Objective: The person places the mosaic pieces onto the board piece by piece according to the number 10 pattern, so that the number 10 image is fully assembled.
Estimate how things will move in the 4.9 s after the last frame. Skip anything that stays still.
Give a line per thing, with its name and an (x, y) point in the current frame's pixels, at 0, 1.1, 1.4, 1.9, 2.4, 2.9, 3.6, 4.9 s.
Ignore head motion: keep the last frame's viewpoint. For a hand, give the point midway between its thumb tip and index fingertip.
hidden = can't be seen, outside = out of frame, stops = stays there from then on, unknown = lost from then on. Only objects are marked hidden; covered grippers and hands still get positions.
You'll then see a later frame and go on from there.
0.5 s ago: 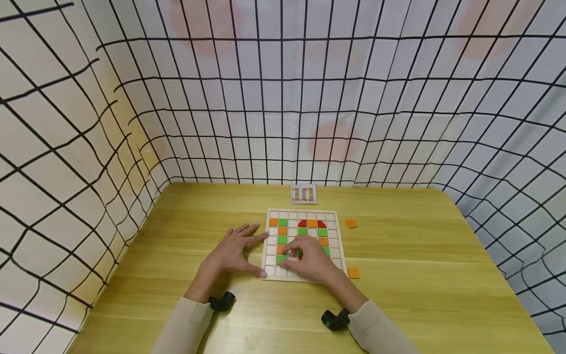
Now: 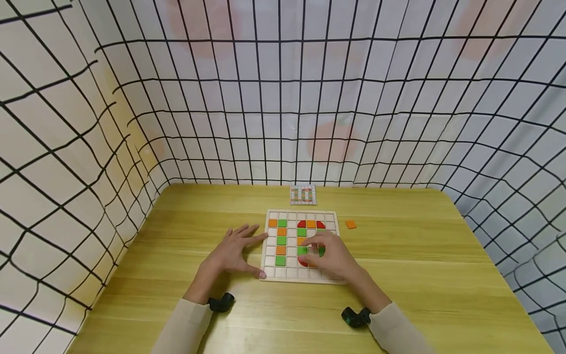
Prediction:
orange square tile: (353, 273) (353, 273) (353, 273) (352, 271) (351, 259) (326, 246) (289, 250) (270, 260)
right hand: (304, 252) (353, 263) (357, 267) (357, 271) (355, 258) (331, 248) (294, 251) (275, 260)

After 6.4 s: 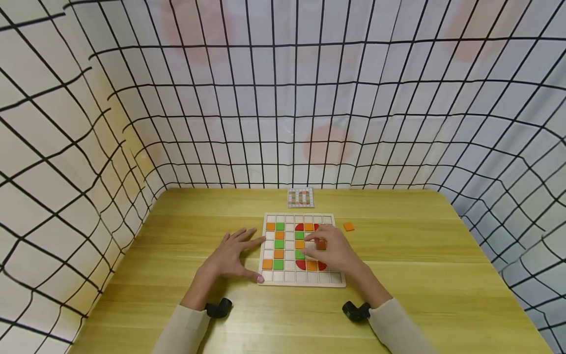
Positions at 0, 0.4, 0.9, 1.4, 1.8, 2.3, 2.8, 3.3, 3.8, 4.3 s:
orange square tile: (348, 226) (348, 226) (348, 226) (348, 226) (348, 228) (349, 229) (347, 232) (335, 239) (309, 253) (294, 263)
right hand: (307, 246) (333, 236) (348, 231) (352, 226) (352, 228) (353, 230) (351, 233) (338, 241) (313, 254) (298, 263)

